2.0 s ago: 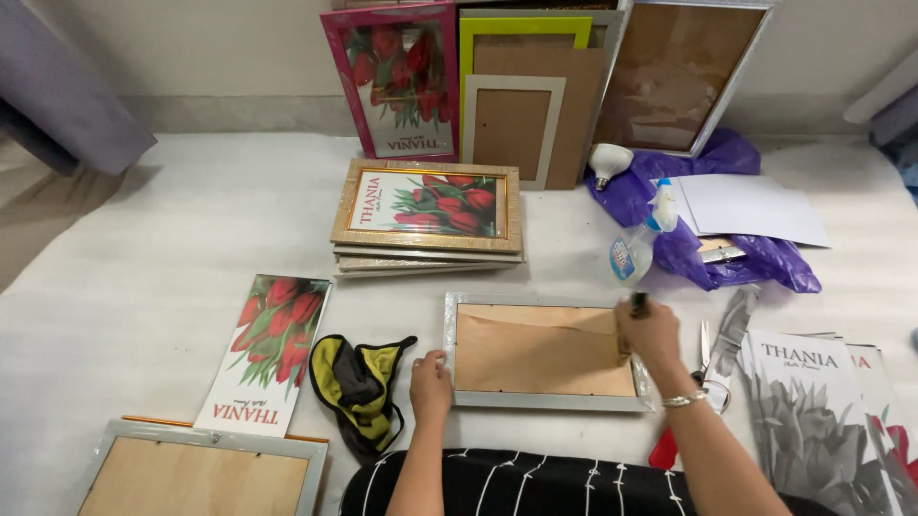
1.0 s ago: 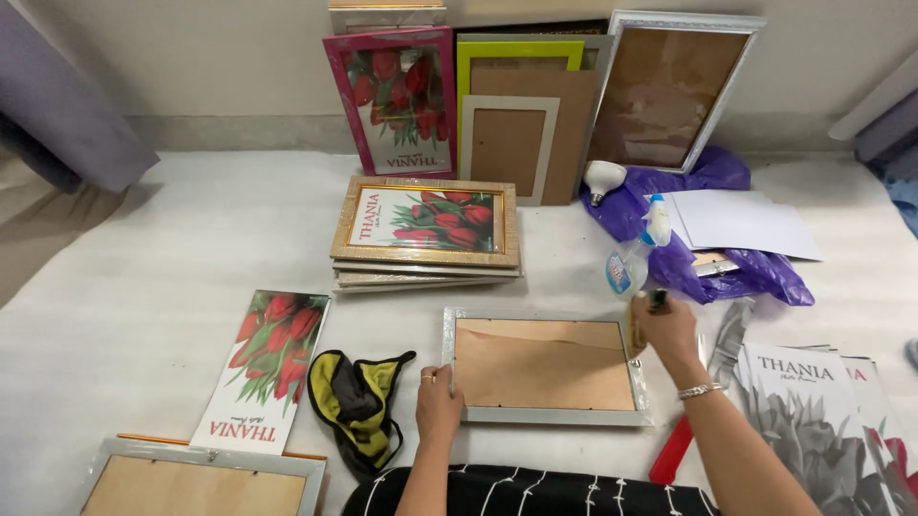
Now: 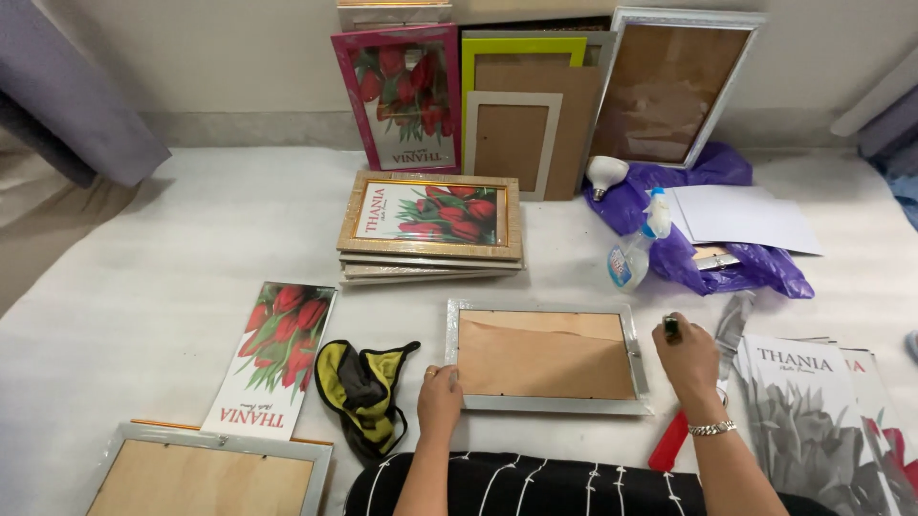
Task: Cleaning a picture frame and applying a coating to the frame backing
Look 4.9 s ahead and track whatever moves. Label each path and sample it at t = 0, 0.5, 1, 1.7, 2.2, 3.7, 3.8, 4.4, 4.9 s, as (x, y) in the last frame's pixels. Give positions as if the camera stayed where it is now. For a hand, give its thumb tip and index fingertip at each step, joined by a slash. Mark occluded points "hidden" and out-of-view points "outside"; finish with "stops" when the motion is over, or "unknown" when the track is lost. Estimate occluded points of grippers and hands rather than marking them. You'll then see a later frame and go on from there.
wide paintbrush with green-tipped handle: (671, 334) (448, 340) (647, 379) (646, 314) (648, 323) (482, 315) (481, 325) (558, 306) (520, 299)
left hand: (454, 389)/(456, 370) (421, 375)/(423, 357) (431, 375)/(430, 361) (436, 378)/(427, 366) (436, 377)/(429, 366) (425, 360)/(422, 354) stops
right hand: (661, 329)/(668, 325) (450, 330)/(452, 335) (642, 367)/(649, 364) (640, 299)/(654, 300) (634, 310)/(655, 305) (471, 299)/(483, 297) (469, 311)/(480, 311) (557, 308)/(554, 302) (520, 304)/(518, 296)

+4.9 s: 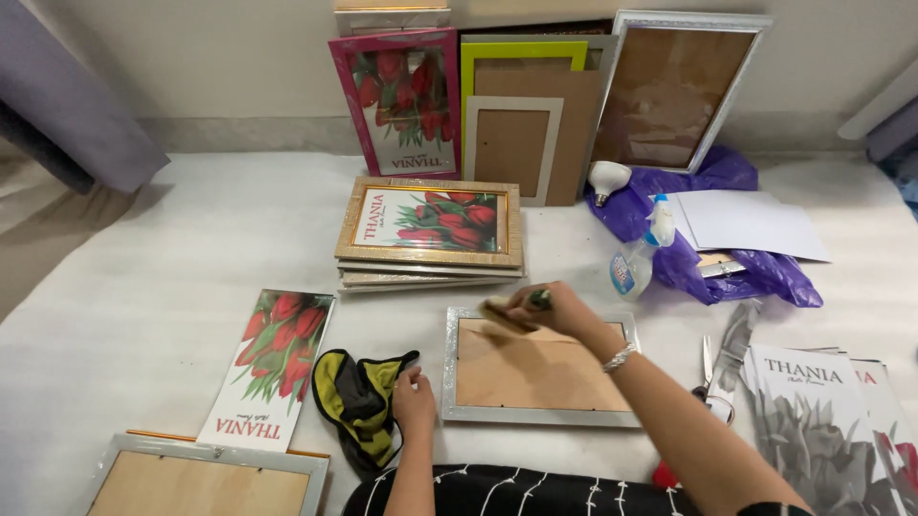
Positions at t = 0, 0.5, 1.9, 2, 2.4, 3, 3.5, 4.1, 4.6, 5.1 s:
wide paintbrush with green-tipped handle: (514, 312) (589, 321) (475, 377) (500, 377) (639, 383) (700, 366) (692, 358) (673, 364) stops
red utility knife: (666, 473) (666, 473) (666, 473) (666, 473) (666, 473) (666, 473) (666, 473) (677, 450) (688, 453) (740, 396)
left hand: (420, 379)/(419, 371) (422, 382)/(419, 374) (425, 381)/(422, 374) (425, 382)/(423, 375) (425, 384)/(422, 378) (425, 394)/(420, 386) (431, 400)/(426, 392) (436, 398)/(428, 391) stops
right hand: (513, 318)/(512, 309) (592, 326)/(590, 317) (472, 366)/(474, 361) (500, 368)/(502, 361) (619, 378)/(628, 373) (704, 387)/(678, 365) (689, 383)/(676, 371) (666, 419)/(684, 425) (649, 443)/(682, 414) (705, 369)/(698, 355)

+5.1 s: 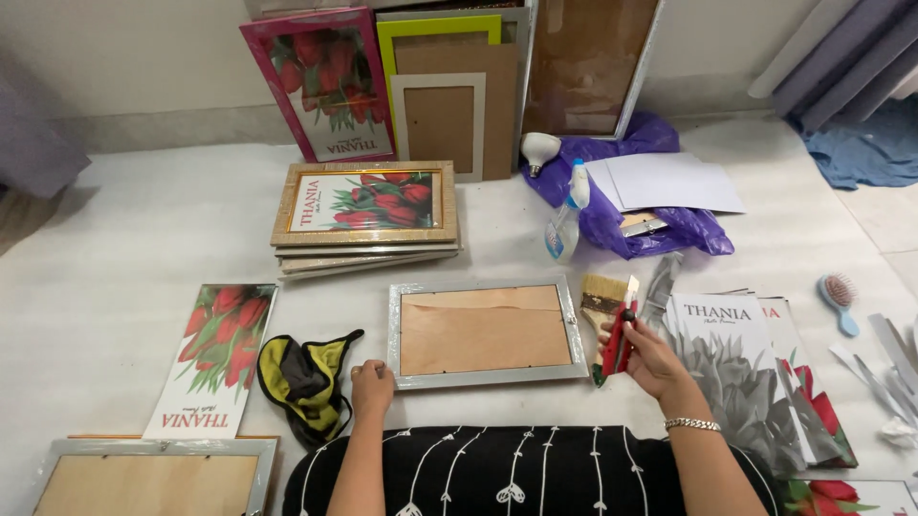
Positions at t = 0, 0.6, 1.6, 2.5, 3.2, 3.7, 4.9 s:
red utility knife: (620, 335) (566, 349) (540, 358) (464, 358) (460, 367) (430, 351) (416, 344)
right hand: (626, 322)/(621, 310) (560, 360)/(561, 334) (554, 361)/(551, 360) (465, 366)/(470, 364) (455, 375)/(456, 376) (430, 347)/(436, 347) (421, 342)/(425, 341)

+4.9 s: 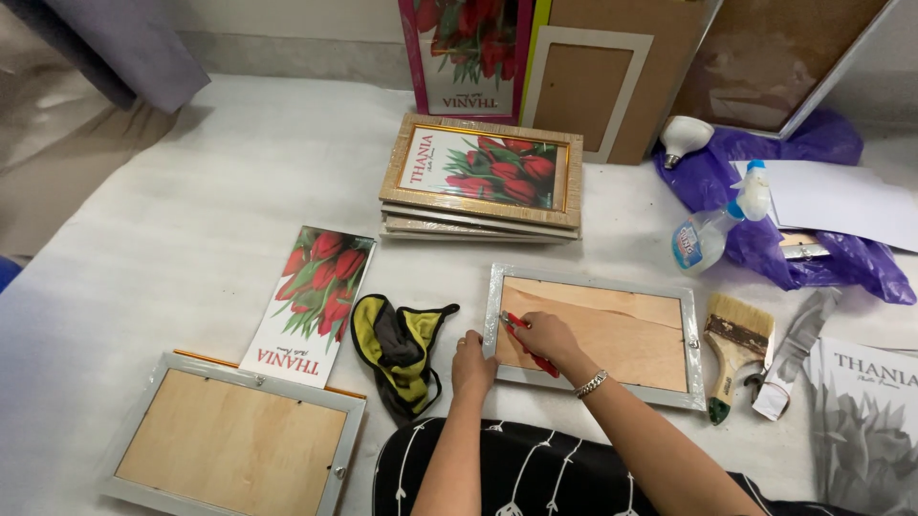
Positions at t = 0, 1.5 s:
red utility knife: (529, 344) (562, 300)
right hand: (519, 334)/(520, 332) (560, 310)/(561, 291)

